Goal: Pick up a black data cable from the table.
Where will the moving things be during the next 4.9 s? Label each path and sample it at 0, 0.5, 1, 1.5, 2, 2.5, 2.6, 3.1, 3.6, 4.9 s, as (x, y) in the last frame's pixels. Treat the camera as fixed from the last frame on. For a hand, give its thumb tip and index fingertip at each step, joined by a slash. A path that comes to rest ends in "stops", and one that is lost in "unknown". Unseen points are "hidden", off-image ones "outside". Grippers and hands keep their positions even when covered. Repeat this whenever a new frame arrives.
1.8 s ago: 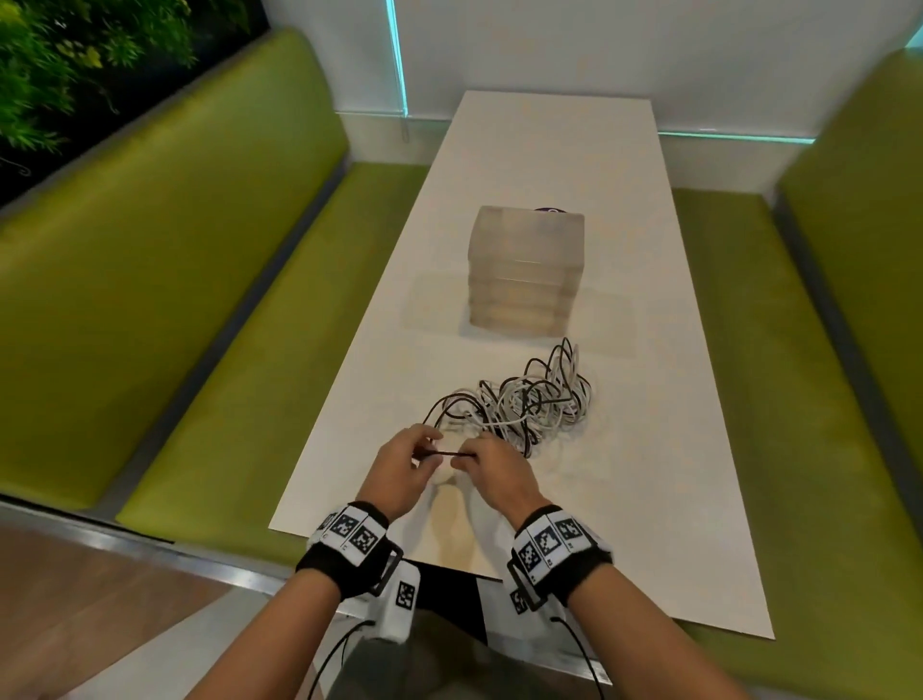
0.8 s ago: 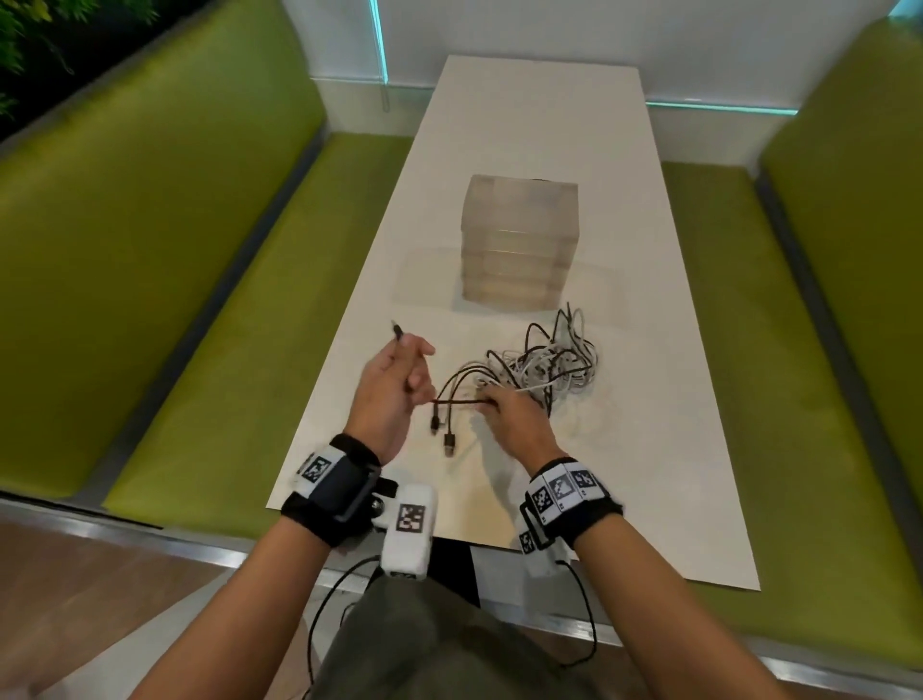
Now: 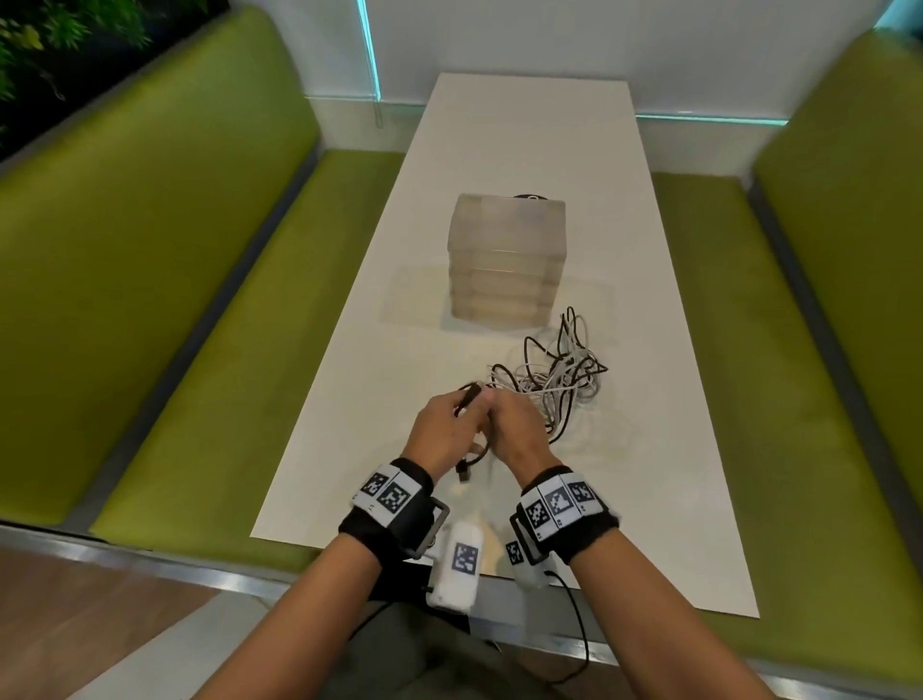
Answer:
black data cable: (469, 397) (447, 387) (408, 388) (460, 392) (392, 363) (461, 392) (464, 387) (406, 371) (476, 396) (383, 375)
tangle of black and white cables: (555, 375) (553, 377) (562, 385) (568, 388) (557, 391) (565, 393) (565, 394) (536, 385) (540, 386) (527, 380)
left hand: (489, 389)/(491, 402) (449, 394)/(468, 395) (432, 353)/(412, 372) (476, 402)/(456, 404) (422, 352)/(398, 372) (487, 394)/(475, 404) (481, 388)/(466, 406) (415, 340)/(408, 376) (500, 404)/(474, 420) (394, 347)/(381, 368)
right hand: (481, 403)/(471, 404) (464, 411)/(464, 412) (488, 398)/(473, 402) (479, 403)/(472, 405) (475, 391)/(467, 397) (472, 406)/(467, 412) (467, 411)/(463, 399) (460, 405)/(457, 399) (482, 407)/(477, 411) (484, 396)/(479, 381)

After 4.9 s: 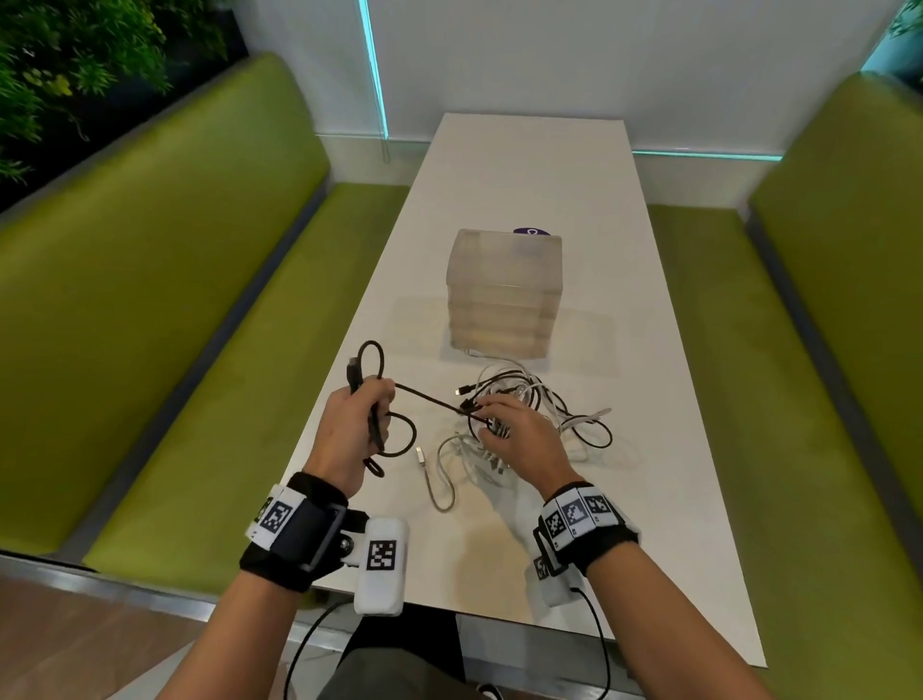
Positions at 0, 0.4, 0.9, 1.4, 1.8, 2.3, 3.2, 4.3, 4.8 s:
black data cable: (378, 408) (377, 388) (486, 423) (436, 394) (478, 414) (497, 413) (462, 413) (471, 422) (429, 464)
left hand: (389, 382)/(374, 404) (385, 354)/(376, 380) (498, 430)/(484, 449) (449, 381)/(425, 400) (498, 423)/(488, 424) (509, 420)/(509, 414) (488, 436)/(461, 426) (480, 433)/(461, 437) (430, 474)/(408, 472)
right hand: (480, 429)/(475, 414) (487, 431)/(485, 424) (489, 433)/(481, 414) (493, 444)/(491, 409) (491, 429)/(490, 421) (505, 429)/(496, 426) (486, 425)/(482, 424) (502, 427)/(492, 400) (507, 453)/(488, 412)

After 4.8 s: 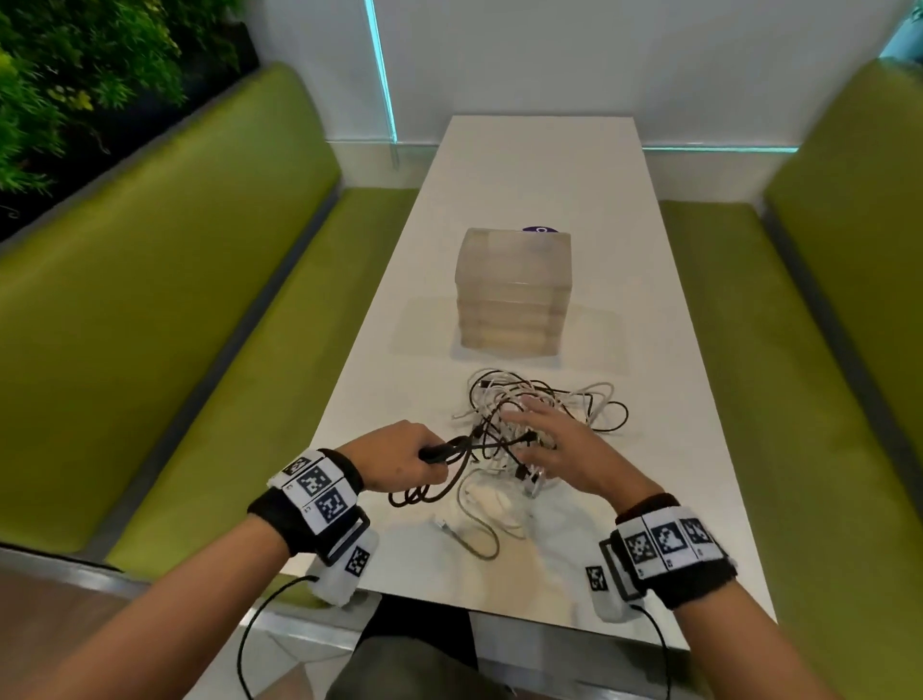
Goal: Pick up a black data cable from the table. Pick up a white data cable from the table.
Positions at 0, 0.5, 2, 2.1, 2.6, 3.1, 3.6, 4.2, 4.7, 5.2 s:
black data cable: (440, 462) (436, 596) (453, 550) (450, 545) (400, 548) (447, 528) (456, 490) (393, 451) (473, 391) (432, 462)
grayish-white data cable: (476, 531) (476, 531) (476, 531) (476, 531) (451, 526) (470, 450) (471, 421) (419, 405) (477, 407) (449, 406)
tangle of black and white cables: (526, 419) (532, 439) (532, 439) (532, 439) (532, 439) (532, 439) (532, 439) (541, 433) stops
left hand: (441, 472)/(419, 469) (433, 611)/(413, 610) (460, 475)/(474, 490) (455, 477)/(465, 490) (388, 496)/(397, 503) (457, 439)/(479, 446) (462, 406)/(488, 437) (324, 312)/(349, 337) (493, 403)/(506, 406) (419, 358)/(439, 385)
right hand: (518, 450)/(498, 410) (489, 599)/(468, 562) (521, 612)/(501, 598) (504, 577)/(485, 560) (470, 523)/(471, 523) (484, 460)/(486, 449) (466, 455)/(473, 454) (503, 425)/(509, 459) (491, 394)/(481, 421) (484, 435)/(485, 457)

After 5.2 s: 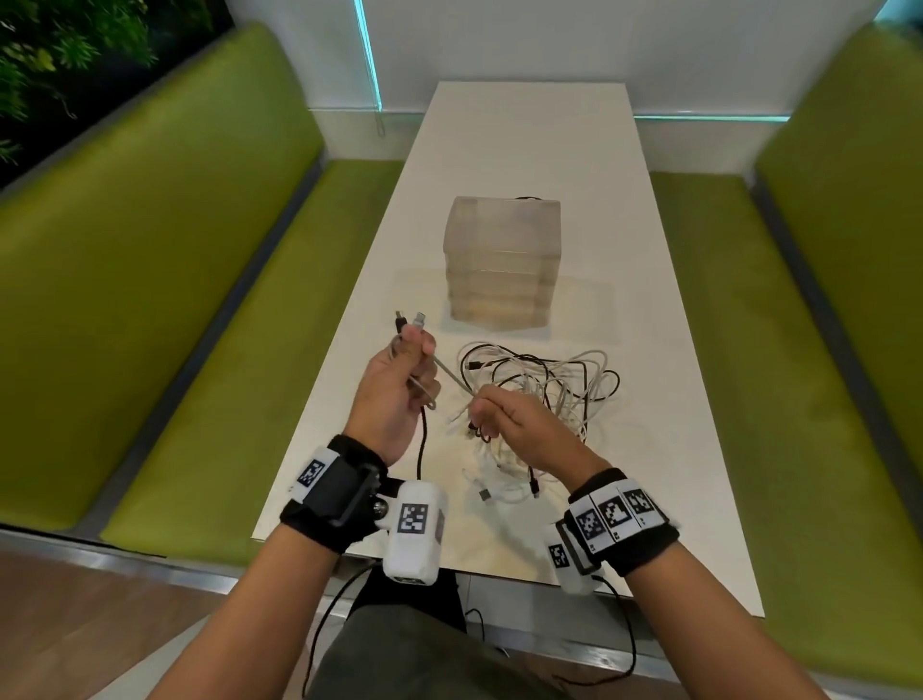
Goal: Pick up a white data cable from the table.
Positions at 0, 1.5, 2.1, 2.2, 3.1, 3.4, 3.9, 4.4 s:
black data cable: (424, 426) (424, 335) (457, 325) (428, 302) (497, 368) (461, 331) (477, 360) (433, 416)
grayish-white data cable: (440, 368) (451, 317) (462, 292) (428, 281) (501, 357) (466, 312) (484, 346) (446, 351)
left hand: (409, 323)/(430, 350) (467, 329)/(438, 356) (476, 320)/(467, 353) (447, 291)/(443, 326) (509, 383)/(494, 401) (479, 337)/(472, 356) (513, 362)/(475, 390) (454, 345)/(447, 360)
right hand: (475, 401)/(476, 423) (508, 390)/(501, 405) (499, 387)/(509, 409) (503, 390)/(512, 406) (512, 390)/(504, 389) (508, 381)/(511, 382) (506, 375)/(505, 375) (510, 389)/(503, 354)

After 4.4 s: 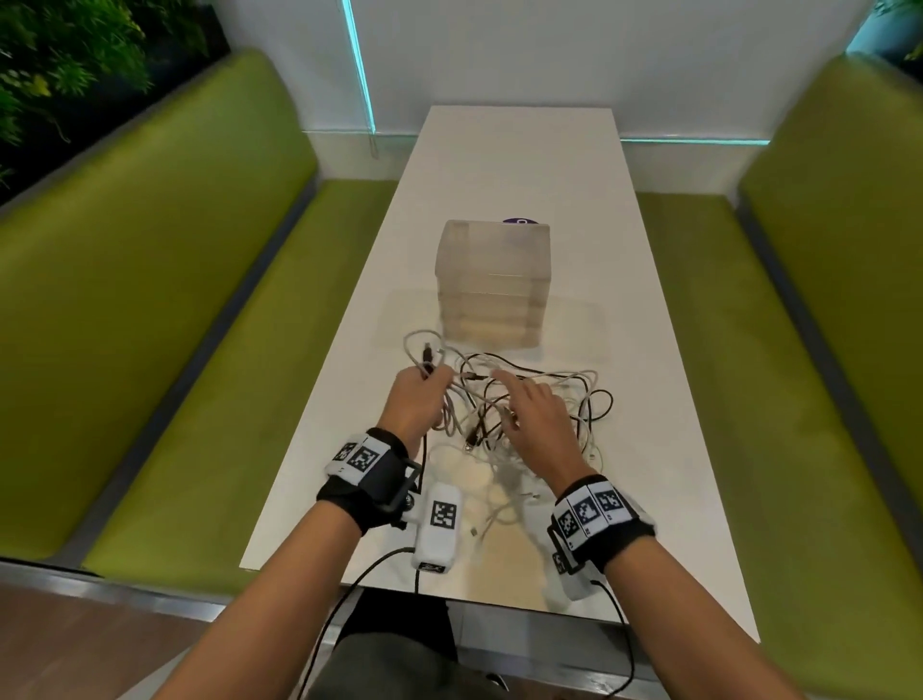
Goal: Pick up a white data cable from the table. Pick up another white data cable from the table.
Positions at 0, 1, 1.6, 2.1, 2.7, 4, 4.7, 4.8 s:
black data cable: (424, 440) (479, 480) (389, 542) (387, 531) (431, 522) (492, 504) (415, 501) (434, 506)
grayish-white data cable: (437, 375) (472, 530) (436, 549) (464, 549) (497, 545) (497, 534) (438, 503) (455, 505)
white data cable: hidden (447, 477) (447, 477) (447, 477) (498, 445) (492, 419) (466, 418) (484, 411)
tangle of black and white cables: (526, 411) (539, 438) (539, 438) (539, 438) (539, 438) (539, 438) (531, 423) (529, 425)
left hand: (445, 369)/(437, 385) (499, 507)/(476, 513) (371, 412)/(386, 435) (362, 413)/(380, 441) (445, 423)/(466, 434) (481, 384)/(503, 398) (457, 399)/(464, 402) (488, 411)/(493, 402)
right hand: (501, 411)/(494, 376) (518, 442)/(511, 446) (512, 633)/(500, 618) (513, 529)/(480, 511) (503, 467)/(493, 460) (473, 441)/(457, 444) (495, 402)/(492, 431) (485, 404)/(485, 434)

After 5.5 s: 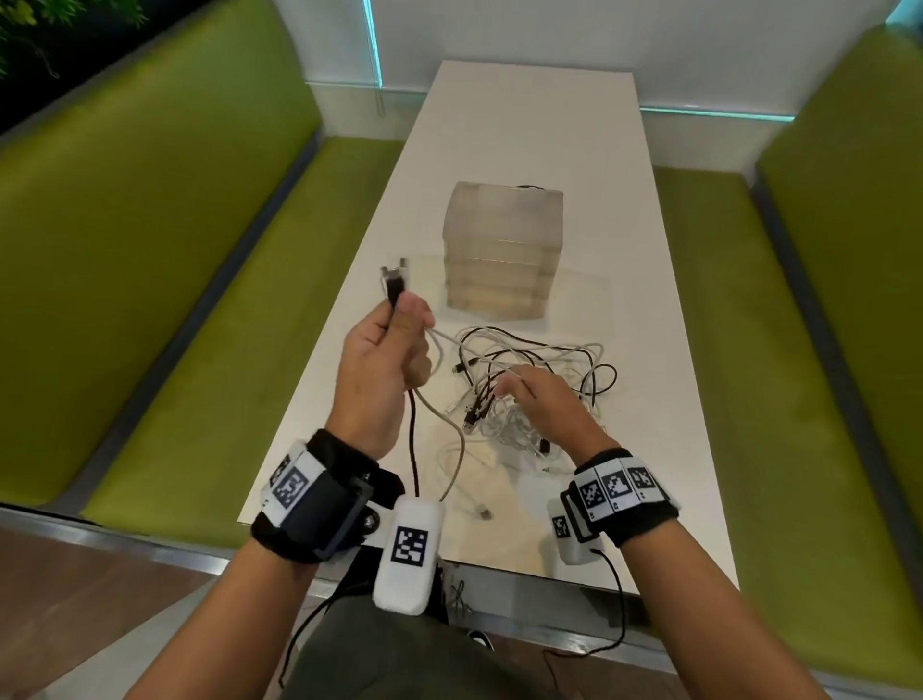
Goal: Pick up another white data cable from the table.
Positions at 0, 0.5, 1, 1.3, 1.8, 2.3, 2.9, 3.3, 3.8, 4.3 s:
black data cable: (412, 426) (479, 382) (398, 419) (397, 461) (475, 363) (392, 442) (416, 469) (504, 369) (470, 348) (406, 465)
grayish-white data cable: (459, 440) (466, 486) (450, 440) (434, 468) (468, 468) (434, 456) (460, 462) (479, 470) (466, 460) (449, 487)
white data cable: (440, 346) (489, 361) (429, 324) (461, 373) (494, 354) (435, 352) (475, 360) (511, 351) (493, 363) (489, 394)
left hand: (409, 293)/(426, 328) (517, 374)/(492, 405) (408, 285)/(410, 316) (459, 345)/(448, 377) (492, 359)/(489, 380) (409, 332)/(411, 358) (460, 340)/(464, 366) (527, 373)/(513, 387) (482, 344)/(475, 371) (467, 382)/(463, 405)
right hand: (501, 375)/(501, 400) (493, 375)/(490, 378) (509, 383)/(511, 394) (521, 375)/(499, 372) (497, 363)/(499, 363) (515, 380)/(517, 384) (534, 361)/(524, 359) (517, 371)/(510, 370) (514, 386)/(514, 366) (527, 363)/(519, 330)

